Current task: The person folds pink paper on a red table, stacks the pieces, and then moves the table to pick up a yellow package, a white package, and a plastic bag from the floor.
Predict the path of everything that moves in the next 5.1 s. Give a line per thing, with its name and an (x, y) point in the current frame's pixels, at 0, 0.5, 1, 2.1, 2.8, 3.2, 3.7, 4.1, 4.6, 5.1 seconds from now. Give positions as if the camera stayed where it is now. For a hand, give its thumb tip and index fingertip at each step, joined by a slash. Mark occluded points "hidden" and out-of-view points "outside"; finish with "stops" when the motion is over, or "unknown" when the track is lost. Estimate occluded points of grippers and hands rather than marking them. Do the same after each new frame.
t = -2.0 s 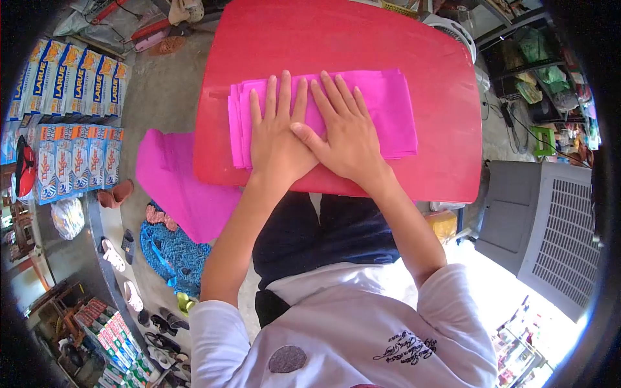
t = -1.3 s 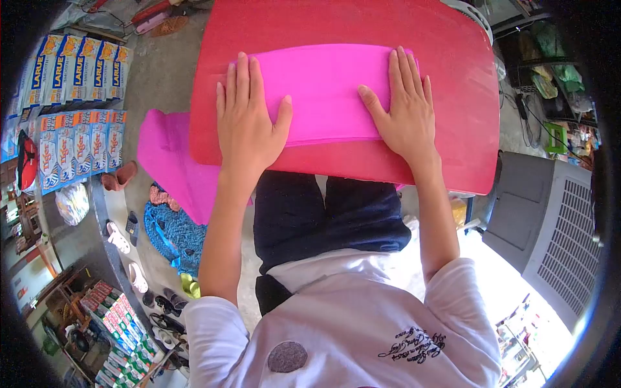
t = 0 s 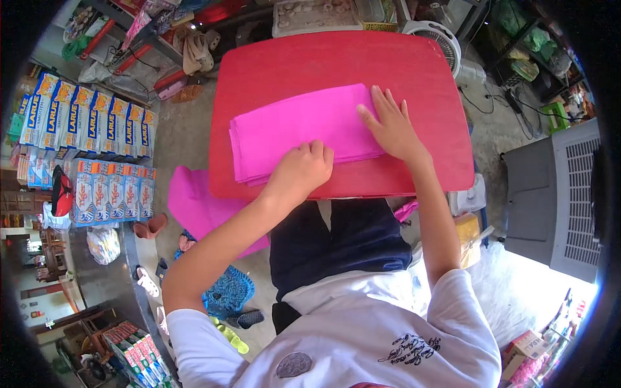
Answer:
folded pink sheet: (307, 131) (316, 126) (314, 125) (315, 102) (343, 180) (376, 174) (398, 67) (384, 57) hidden outside
left hand: (313, 164)/(316, 158) (315, 163)/(317, 151) (315, 166)/(325, 147) (299, 121)/(306, 101) (296, 175)/(301, 143) (332, 109)/(338, 99) (360, 9)/(358, 15) (319, 2)/(331, 8) (368, 66)/(368, 66) (368, 61)/(369, 65)
right hand: (361, 109)/(379, 87) (413, 110)/(401, 102) (412, 114)/(400, 111) (398, 121)/(402, 106) (382, 177)/(379, 140) (421, 186)/(416, 137) (442, 103)/(433, 85) (422, 77)/(413, 68) unknown

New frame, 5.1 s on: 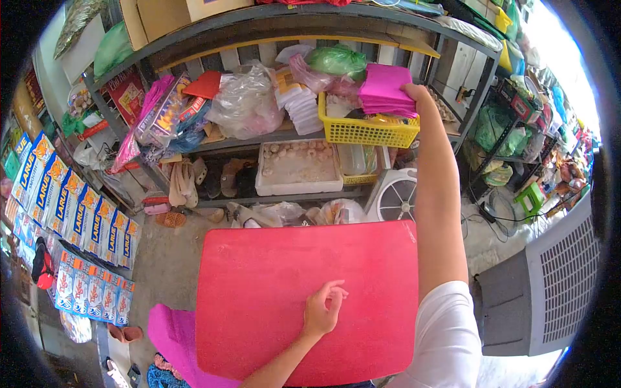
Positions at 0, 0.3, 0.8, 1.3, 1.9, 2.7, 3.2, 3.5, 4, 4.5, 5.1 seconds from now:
red plastic table: (309, 301) (309, 301) (309, 301) (309, 301) (310, 299) (306, 276) (300, 275) (298, 277) (300, 275) (294, 272) (300, 273)
left hand: (340, 289)/(342, 282) (339, 290)/(342, 282) (338, 291)/(342, 282) (339, 290)/(342, 283) (341, 290)/(343, 284) (204, 325)/(199, 321) (196, 321)/(191, 318) (194, 318)/(189, 316) (193, 312)/(191, 312) (179, 297)/(180, 295) (181, 295)/(182, 292)
right hand: (398, 86)/(401, 91) (413, 72)/(410, 75) (392, 117)/(384, 99) (388, 100)/(385, 96) (412, 320)/(431, 294) (420, 308)/(421, 298) (417, 305)/(419, 295) (417, 305)/(418, 295) (414, 297)/(420, 289) (407, 298)/(416, 289) (407, 299)/(416, 289)

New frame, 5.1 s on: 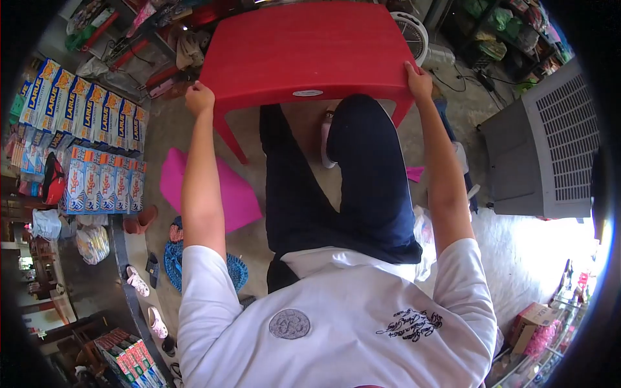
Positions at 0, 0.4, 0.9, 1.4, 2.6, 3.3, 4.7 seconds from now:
left hand: (197, 80)/(198, 86) (220, 85)/(201, 83) (234, 89)/(206, 86) (239, 93)/(242, 71) (306, 57)/(284, 55) outside (119, 300)/(136, 310)

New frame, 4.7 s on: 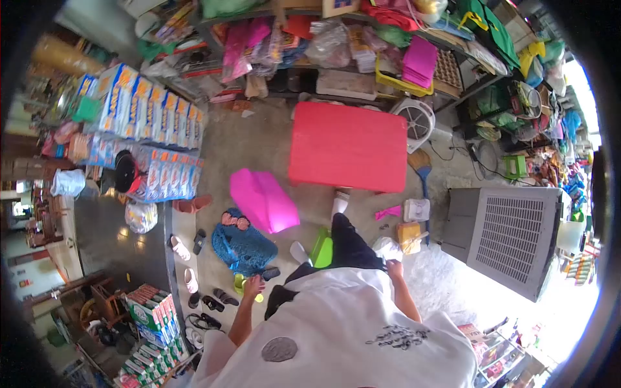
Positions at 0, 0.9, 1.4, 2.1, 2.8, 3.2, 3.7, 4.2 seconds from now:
red plastic table: (348, 146) (349, 156) (361, 165) stops
Adidas slide sandal: hidden (317, 107) (317, 107) (308, 104) (309, 89) (346, 131) (316, 249) (323, 254)
left hand: (259, 273)/(261, 277) (308, 159)/(296, 161) (323, 156)/(306, 151) (320, 143)/(305, 137) (319, 143)/(304, 137) (318, 142)/(303, 135) (264, 280)/(261, 281) (259, 340)/(262, 347)
right hand: (386, 259)/(385, 261) (401, 164)/(402, 165) (401, 160)/(408, 156) (308, 110)/(309, 111) (314, 92)/(313, 89) (346, 125)/(347, 121) (318, 258)/(318, 254) (325, 257)/(327, 256)

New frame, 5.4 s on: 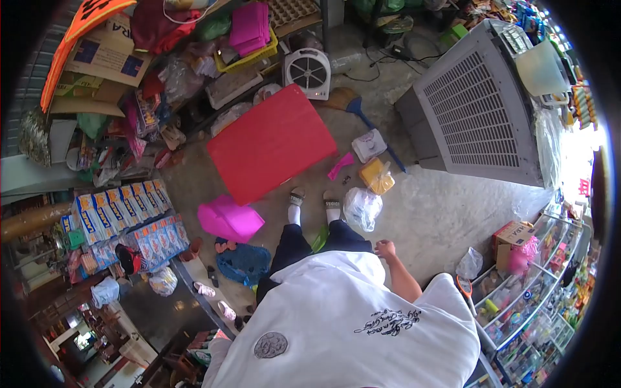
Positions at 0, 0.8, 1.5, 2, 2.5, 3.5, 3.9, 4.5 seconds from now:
left hand: (262, 287)/(264, 293) (239, 212)/(241, 216) (251, 213)/(251, 216) (258, 225)/(256, 227) (258, 247)/(257, 250) (265, 191)/(264, 196) (294, 163)/(278, 158) (309, 176)/(289, 171)
right hand: (377, 243)/(377, 243) (352, 263)/(354, 263) (371, 240)/(369, 240) (384, 238)/(382, 238) (384, 218)/(382, 218) (372, 241)/(373, 242) (373, 213)/(374, 216) (373, 176)/(381, 177)

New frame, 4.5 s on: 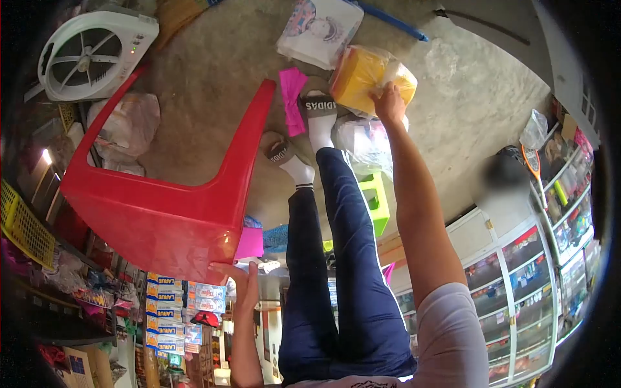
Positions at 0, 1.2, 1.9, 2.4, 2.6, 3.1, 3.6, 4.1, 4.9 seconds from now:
yellow package: (372, 81) (127, 258) stops
white printed package: (320, 29) (320, 29) (320, 29) (307, 35) (308, 36) (255, 253) (212, 261) stops
left hand: (251, 261)/(221, 260) (252, 254)/(211, 265) (262, 267)/(229, 262) (260, 267)/(234, 266) (266, 262)/(242, 262) (243, 284)/(218, 264) (217, 291)/(181, 297) (223, 269)/(197, 267) (214, 271)/(197, 262)
right hand: (370, 94)/(387, 85) (133, 318)/(137, 313) (333, 37)/(353, 39) (318, 35)/(322, 35) (315, 42)/(319, 37) (296, 265)/(291, 206) (229, 283)/(240, 265) (387, 179)/(398, 169) (408, 162)/(394, 165)

